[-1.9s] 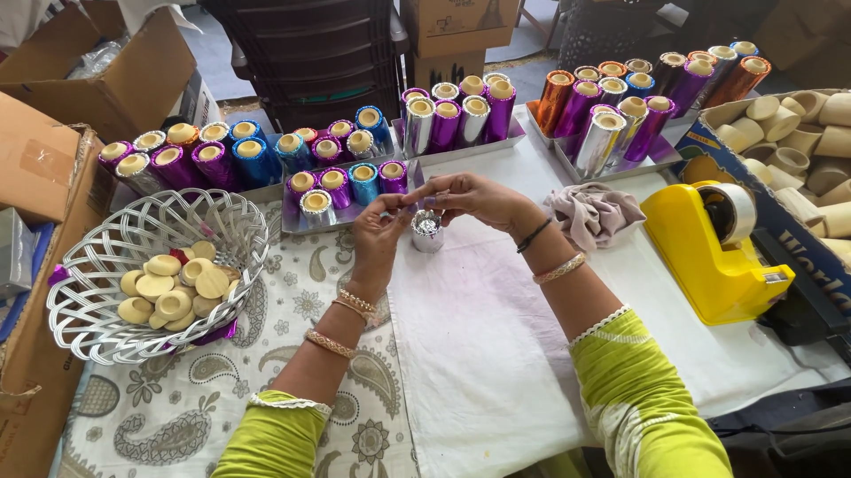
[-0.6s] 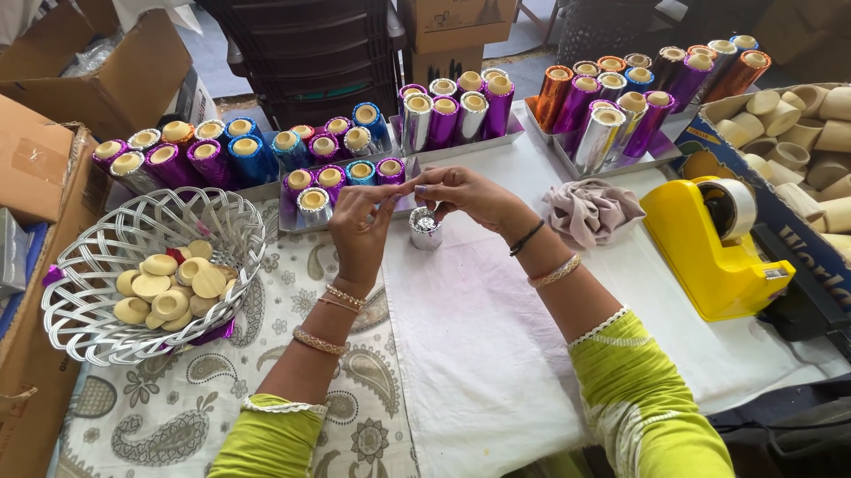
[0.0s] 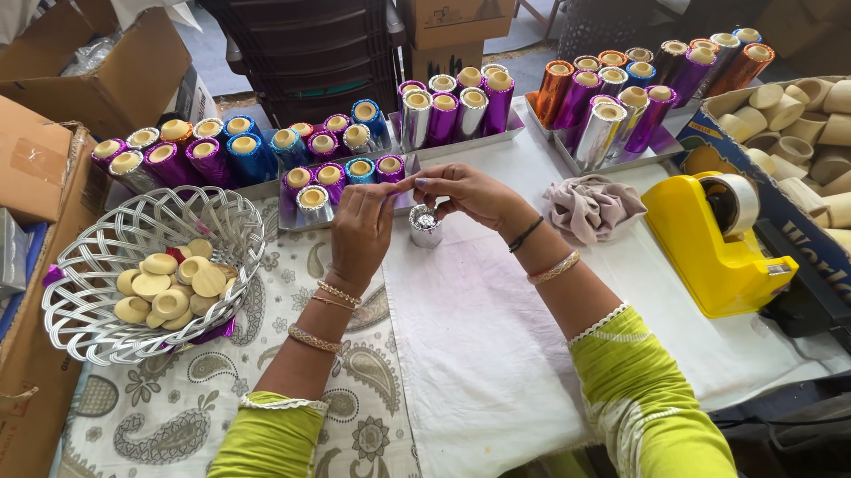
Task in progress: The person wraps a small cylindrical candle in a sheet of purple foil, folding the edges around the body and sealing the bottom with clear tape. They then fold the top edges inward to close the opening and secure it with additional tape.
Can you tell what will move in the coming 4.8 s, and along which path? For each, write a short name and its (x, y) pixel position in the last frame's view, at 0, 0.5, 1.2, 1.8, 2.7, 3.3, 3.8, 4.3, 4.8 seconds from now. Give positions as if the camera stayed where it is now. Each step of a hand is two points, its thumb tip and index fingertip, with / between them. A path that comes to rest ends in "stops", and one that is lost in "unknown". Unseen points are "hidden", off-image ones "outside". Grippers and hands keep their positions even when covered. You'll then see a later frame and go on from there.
piece of clear tape: (399, 187) (397, 190) (395, 192) (392, 177) (373, 179) (367, 171) (360, 175) (381, 173) (412, 162)
left hand: (392, 195)/(391, 186) (393, 198)/(387, 193) (391, 201)/(387, 194) (386, 194)/(382, 189) (373, 183)/(372, 180) (368, 180)/(369, 175) (361, 182)/(358, 187) (370, 191)/(367, 191) (394, 184)/(399, 168)
right hand: (419, 180)/(400, 188) (412, 188)/(394, 195) (410, 187)/(393, 197) (418, 174)/(395, 177) (405, 180)/(379, 174) (398, 179)/(371, 164) (393, 187)/(366, 172) (413, 164)/(385, 172) (422, 158)/(402, 171)

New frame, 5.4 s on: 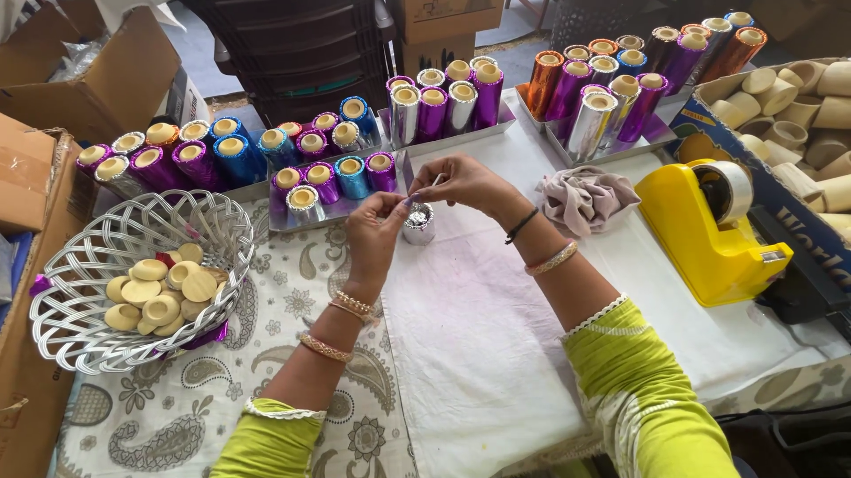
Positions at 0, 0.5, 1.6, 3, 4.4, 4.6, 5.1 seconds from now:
piece of clear tape: (410, 198) (418, 207) (417, 216) hidden hidden hidden hidden
left hand: (408, 201)/(407, 200) (392, 211)/(400, 197) (413, 234)/(416, 220) (412, 234)/(412, 216) (410, 229)/(414, 219) stops
right hand: (413, 196)/(415, 194) (419, 212)/(422, 209) (421, 223)/(425, 219) (421, 228)/(419, 215) (412, 197)/(409, 190) (413, 204)/(415, 197) (418, 202)/(418, 195)

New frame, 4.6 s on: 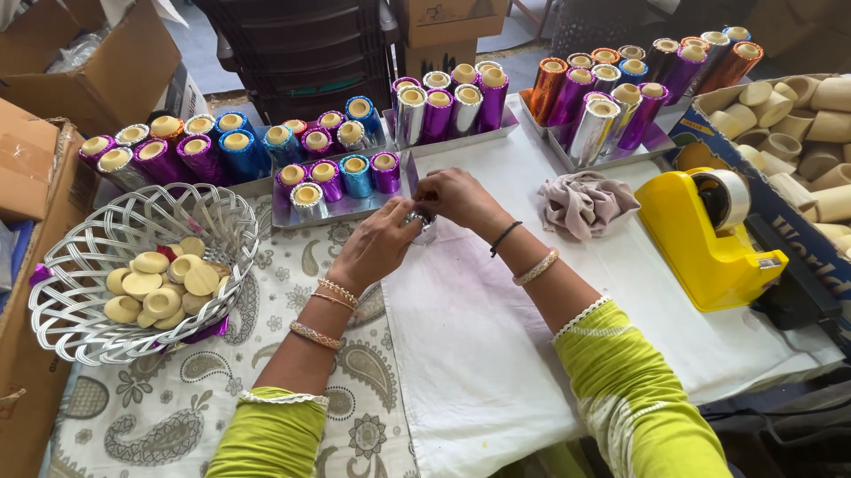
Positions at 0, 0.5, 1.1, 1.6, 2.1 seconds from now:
right hand: (417, 205)/(418, 199) (421, 203)/(421, 196) (426, 219)/(433, 212) (429, 216)/(431, 211) (430, 230)/(427, 213)

